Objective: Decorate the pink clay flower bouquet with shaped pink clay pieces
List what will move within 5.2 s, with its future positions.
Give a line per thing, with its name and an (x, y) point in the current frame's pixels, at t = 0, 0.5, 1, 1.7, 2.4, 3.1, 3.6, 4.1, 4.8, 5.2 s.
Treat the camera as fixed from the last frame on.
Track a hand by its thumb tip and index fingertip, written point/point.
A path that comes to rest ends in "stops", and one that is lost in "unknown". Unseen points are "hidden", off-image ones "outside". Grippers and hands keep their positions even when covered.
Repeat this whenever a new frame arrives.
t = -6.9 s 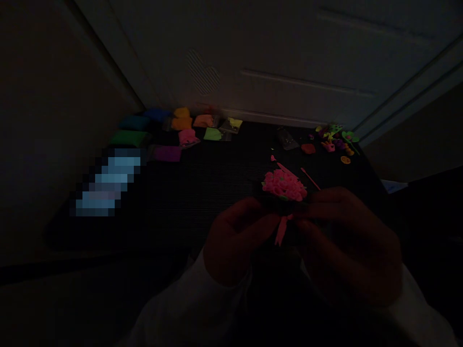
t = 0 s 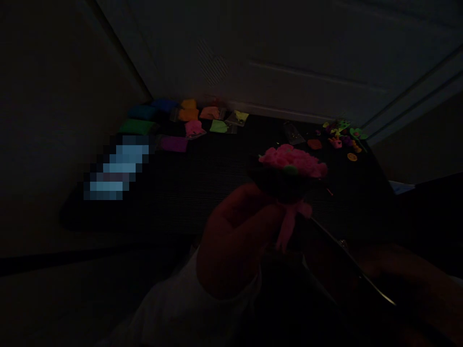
pink clay flower bouquet in black wrap: (289, 179) (264, 174) (273, 180) (279, 187) (282, 189) (278, 187) (250, 174) (239, 172) (236, 167) (242, 167)
dark-handled metal scissors: (354, 267) hidden hidden hidden hidden hidden (309, 198) stops
left hand: (288, 201)/(285, 196) (263, 188)/(263, 178) (268, 196)/(268, 183) (273, 209)/(272, 190) (275, 209)/(272, 193) (272, 204)/(269, 190) (248, 189)/(247, 177) (234, 184)/(231, 178) (234, 179)/(232, 173) (239, 179)/(235, 173)

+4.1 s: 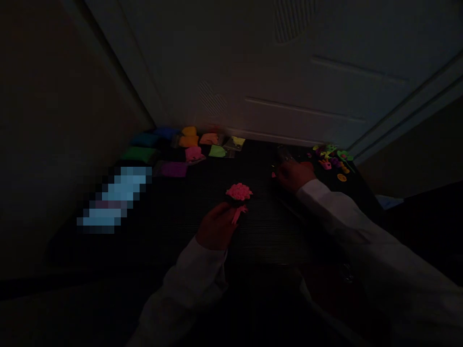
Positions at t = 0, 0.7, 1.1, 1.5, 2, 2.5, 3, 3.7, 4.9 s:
pink clay flower bouquet in black wrap: (238, 199) (236, 196) (242, 198) (263, 202) (268, 217) (264, 215) (263, 213) (262, 219) (254, 211)
left hand: (234, 211)/(230, 204) (234, 207)/(232, 201) (239, 211)/(236, 203) (268, 222)/(262, 205) (280, 237)/(264, 213) (277, 234)/(263, 215) (275, 233)/(260, 215) (272, 235)/(260, 223) (265, 229)/(252, 212)
right hand: (278, 175)/(279, 175) (273, 178)/(275, 179) (279, 178)/(278, 178) (293, 267)/(304, 258) (286, 248)/(291, 237) (286, 248)/(282, 235) (288, 248)/(285, 232) (284, 246)/(283, 235) (288, 252)/(285, 235)

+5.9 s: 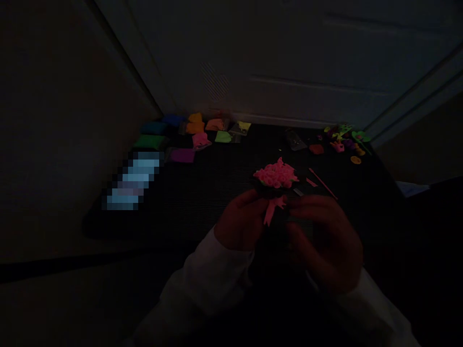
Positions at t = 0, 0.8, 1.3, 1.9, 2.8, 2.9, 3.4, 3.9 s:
pink clay flower bouquet in black wrap: (275, 185) (269, 140) (264, 151) (264, 150) (266, 151) (266, 150) (266, 151) (270, 151)
left hand: (269, 198)/(273, 189) (266, 147)/(266, 143) (260, 155)/(262, 149) (253, 147)/(257, 145) (257, 142)/(259, 148) (257, 141)/(259, 147) (253, 139)/(259, 144) (265, 155)/(269, 148)
right hand: (294, 229)/(293, 213) (281, 146)/(283, 134) (274, 154)/(275, 146) (273, 155)/(274, 150) (276, 147)/(276, 143) (277, 146)/(276, 143) (280, 146)/(278, 145) (282, 145)/(281, 145)

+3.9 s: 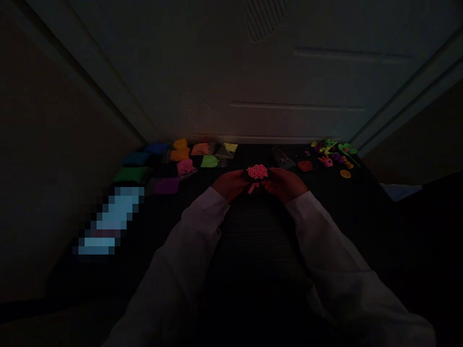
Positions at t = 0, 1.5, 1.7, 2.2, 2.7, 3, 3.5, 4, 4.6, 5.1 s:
left hand: (252, 182)/(256, 173) (250, 181)/(250, 169) (248, 176)/(249, 170) (246, 171)/(248, 170) (246, 170)/(248, 169) (244, 169)/(247, 168) (246, 171)/(248, 170) (245, 173)/(245, 172) (237, 166)/(234, 164) (129, 144)/(140, 138)
right hand: (269, 169)/(268, 169) (269, 174)/(269, 170) (267, 176)/(268, 172) (268, 176)/(268, 172) (268, 175)/(266, 172) (268, 175)/(267, 173) (270, 173)/(266, 173) (270, 172)/(270, 170) (342, 188)/(328, 177) (304, 237)/(299, 226)

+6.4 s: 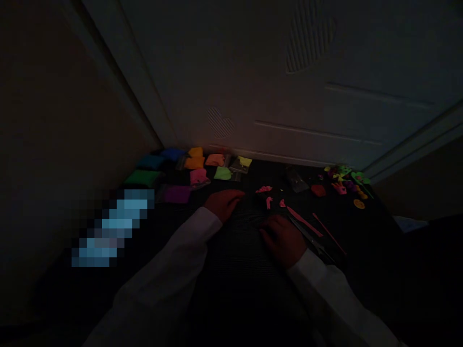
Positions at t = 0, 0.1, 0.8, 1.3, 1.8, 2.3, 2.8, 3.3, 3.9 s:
left hand: (240, 201)/(245, 196) (242, 208)/(249, 200) (259, 236)/(261, 227) (259, 232)/(260, 229) (265, 226)/(267, 224) (267, 224)/(265, 218) (267, 224)/(266, 219) (278, 205)/(275, 193) (266, 210)/(265, 205)
right hand: (263, 230)/(259, 227) (264, 232)/(261, 229) (262, 235)/(259, 230) (265, 233)/(262, 227) (271, 229)/(267, 224) (277, 226)/(270, 220) (276, 225)/(271, 221) (296, 204)/(290, 198) (278, 218)/(271, 209)

